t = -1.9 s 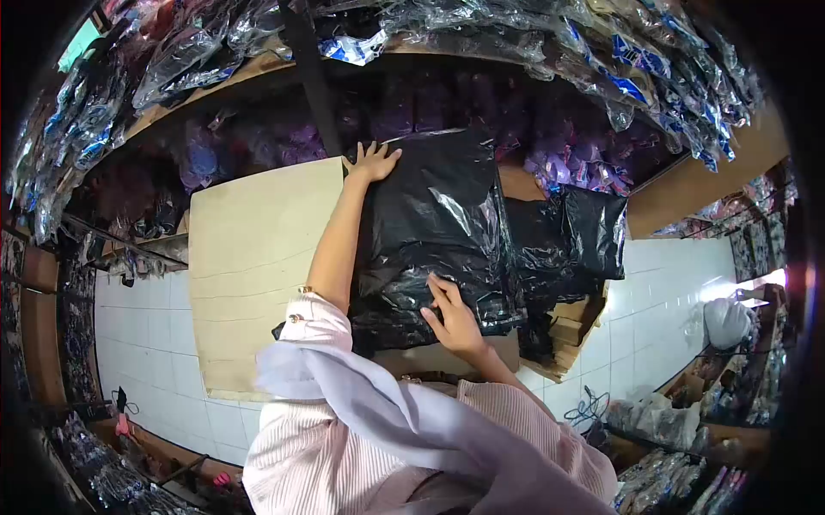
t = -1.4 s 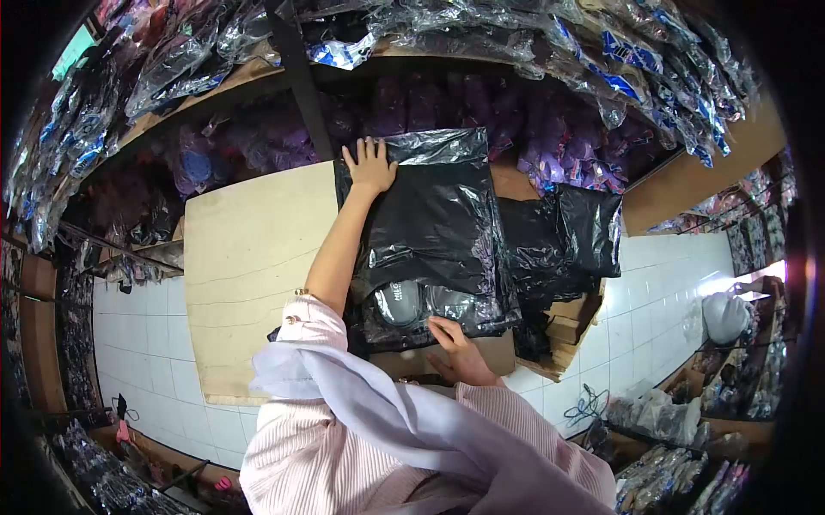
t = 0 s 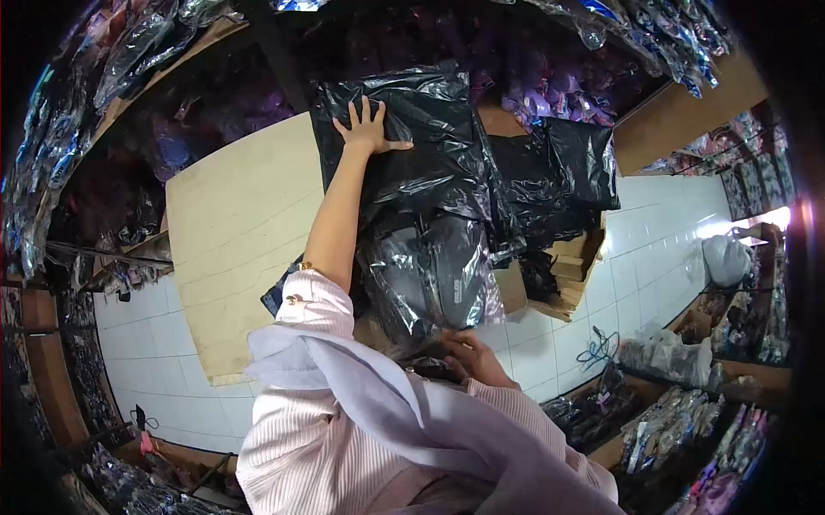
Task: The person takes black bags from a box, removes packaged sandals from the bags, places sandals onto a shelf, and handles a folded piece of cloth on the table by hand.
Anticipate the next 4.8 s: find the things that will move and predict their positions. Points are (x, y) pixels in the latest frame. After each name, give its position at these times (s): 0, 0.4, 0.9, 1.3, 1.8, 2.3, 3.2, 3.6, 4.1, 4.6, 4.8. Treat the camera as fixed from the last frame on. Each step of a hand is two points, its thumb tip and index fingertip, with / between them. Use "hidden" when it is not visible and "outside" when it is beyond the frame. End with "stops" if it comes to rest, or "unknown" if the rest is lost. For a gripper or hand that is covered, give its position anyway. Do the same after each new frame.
black sandals in clear packaging: (428, 273) (427, 276) (427, 276) (427, 276) (427, 276) (427, 276) (427, 276) (430, 282) (436, 307) (443, 340) (443, 345)
left hand: (412, 151)/(380, 103) (378, 127)/(354, 102) (328, 125)/(320, 119) (326, 125)/(326, 116) (364, 152)/(346, 133) (358, 264)/(325, 237) (347, 347)/(351, 327) (398, 326)/(380, 307) (401, 359)/(391, 337) (408, 407)/(392, 373) (405, 412)/(386, 378)
right hand: (448, 361)/(443, 334) (462, 299)/(461, 292) (464, 104)/(468, 112) (462, 78)/(466, 79) (445, 126)/(452, 115) (498, 259)/(515, 239) (483, 297)/(490, 273) (476, 298)/(482, 268) (482, 335)/(484, 301) (489, 388)/(502, 345) (489, 395)/(503, 351)

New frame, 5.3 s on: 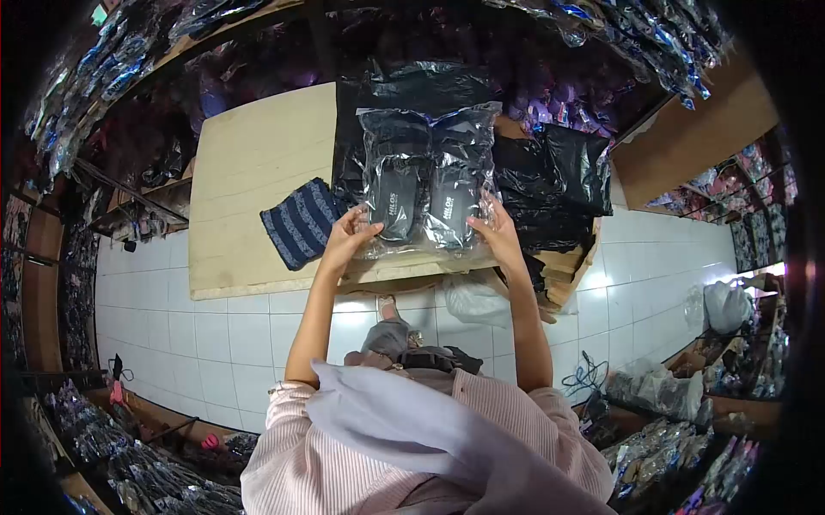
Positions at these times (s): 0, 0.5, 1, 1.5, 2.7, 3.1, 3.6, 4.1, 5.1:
folded blue striped cloth: (303, 224) (303, 224) (303, 224) (303, 224) (303, 224) (310, 223) (303, 236) (371, 222) (432, 175)
left hand: (379, 227)/(369, 207) (362, 212)/(354, 200) (426, 137)/(422, 122) (397, 131)/(391, 121) (315, 257)/(303, 228) (287, 215)/(274, 191) (288, 227)/(291, 217) (349, 212)/(341, 175) (390, 211)/(362, 180)
right hand: (469, 223)/(482, 195) (489, 207)/(505, 186) (433, 136)/(434, 122) (459, 140)/(462, 127) (355, 262)/(359, 231) (326, 256)/(345, 243) (311, 233)/(324, 223) (386, 229)/(407, 218) (413, 223)/(409, 171)

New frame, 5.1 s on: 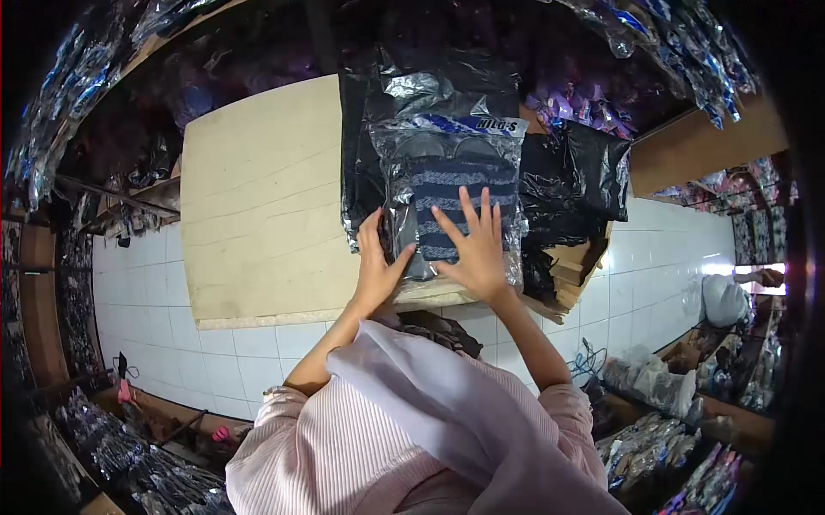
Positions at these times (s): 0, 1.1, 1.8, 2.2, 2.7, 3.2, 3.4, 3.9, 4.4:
folded blue striped cloth: (462, 209) (448, 239) (504, 255) (446, 263) (491, 202) (477, 153) (426, 184) (423, 137) (491, 143)
left hand: (411, 245)/(379, 209) (383, 269)/(379, 250) (378, 264)/(366, 248) (378, 264)/(366, 247) (386, 267)/(371, 240) (412, 273)/(399, 234) stops
right hand: (438, 261)/(436, 207) (427, 287)/(421, 240) (474, 285)/(484, 248) (445, 312)/(428, 278) (472, 244)/(480, 201) (448, 181)/(451, 140) (418, 216)/(401, 177) (416, 160)/(399, 133) (464, 154)/(463, 126)

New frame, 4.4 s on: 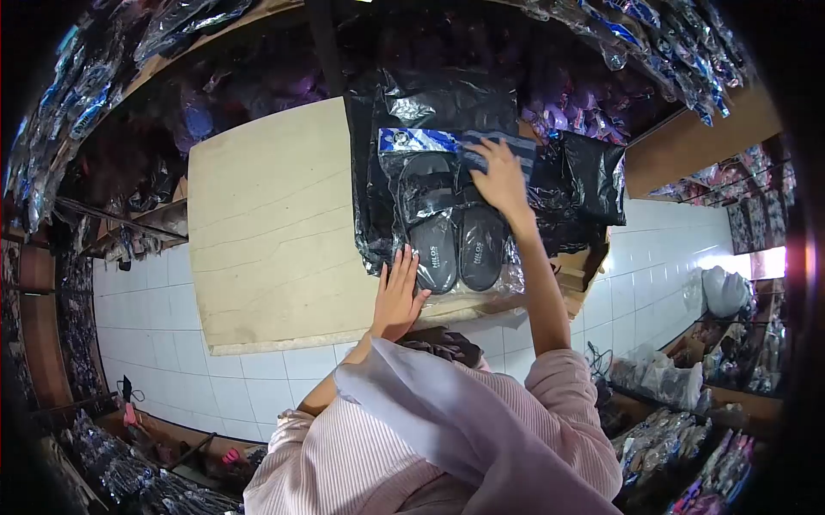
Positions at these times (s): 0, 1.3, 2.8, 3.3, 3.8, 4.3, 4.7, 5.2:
black sandals in clear packaging: (454, 216) (454, 216) (454, 216) (452, 218) (460, 212) (392, 188) (236, 184) (137, 103)
folded blue striped cloth: (498, 162) (466, 280) (324, 274) stops
right hand: (472, 174)/(469, 146) (468, 323)/(452, 297) (479, 303)/(512, 260) (476, 303)/(495, 254) (483, 294)/(500, 248) (448, 289)/(458, 229) (284, 275)/(277, 215) (178, 193)/(156, 126)

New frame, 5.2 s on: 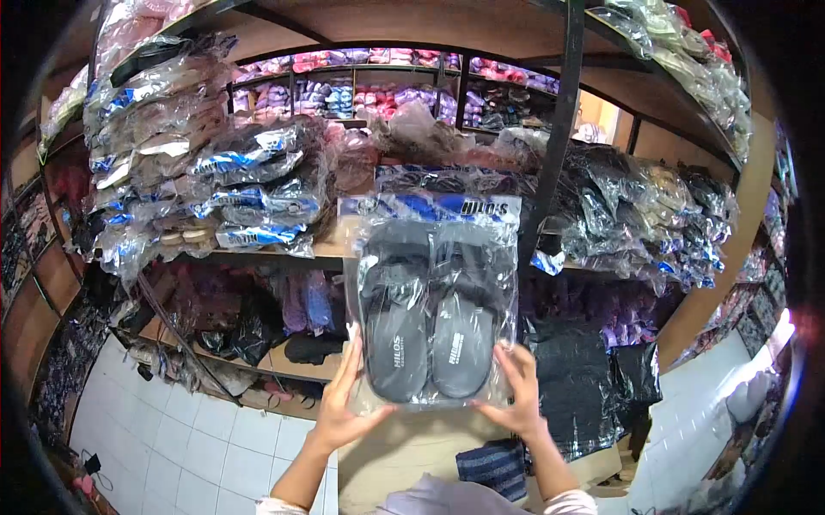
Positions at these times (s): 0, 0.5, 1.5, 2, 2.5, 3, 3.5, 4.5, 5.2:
black plastic bag: (570, 389) (570, 389) (570, 389) (570, 389) (570, 389) (570, 389) (570, 389) (570, 389) (540, 396)
black sandals in clear packaging: (429, 303) (437, 174) (434, 182) (449, 203) stops
left hand: (398, 406)/(359, 335) (413, 224)/(382, 167) (412, 207)/(387, 169) (411, 241)/(385, 195) (466, 476)/(474, 445) outside outside (544, 408)/(542, 399) (521, 416)/(521, 403)
right hand: (471, 402)/(495, 347) (473, 225)/(490, 176) (464, 217)/(486, 184) (470, 248)/(497, 204) (476, 468)/(491, 442) outside/(553, 508) outside (622, 404)/(623, 396) (601, 381)/(603, 368)

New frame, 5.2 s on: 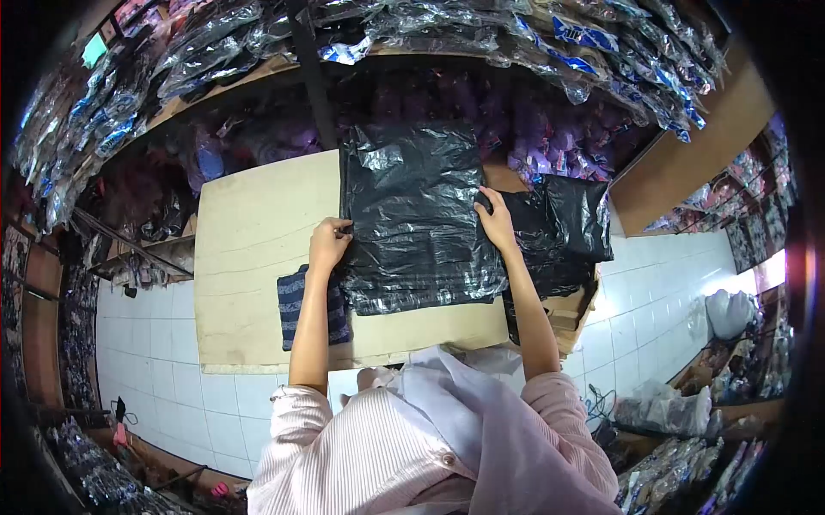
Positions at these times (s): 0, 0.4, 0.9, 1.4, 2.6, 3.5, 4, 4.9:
left hand: (349, 237)/(349, 222) (351, 241)/(349, 224) (383, 204)/(375, 175) (395, 154)/(376, 136) (384, 156)/(366, 138) (526, 381)/(533, 373) (473, 413)/(468, 402) (518, 361)/(513, 350)
right hand: (477, 204)/(482, 187) (472, 205)/(480, 185) (445, 201)/(454, 174) (422, 151)/(428, 130) (442, 155)/(457, 137) (520, 392)/(528, 378) (520, 466)/(520, 464) (541, 365)/(539, 362)

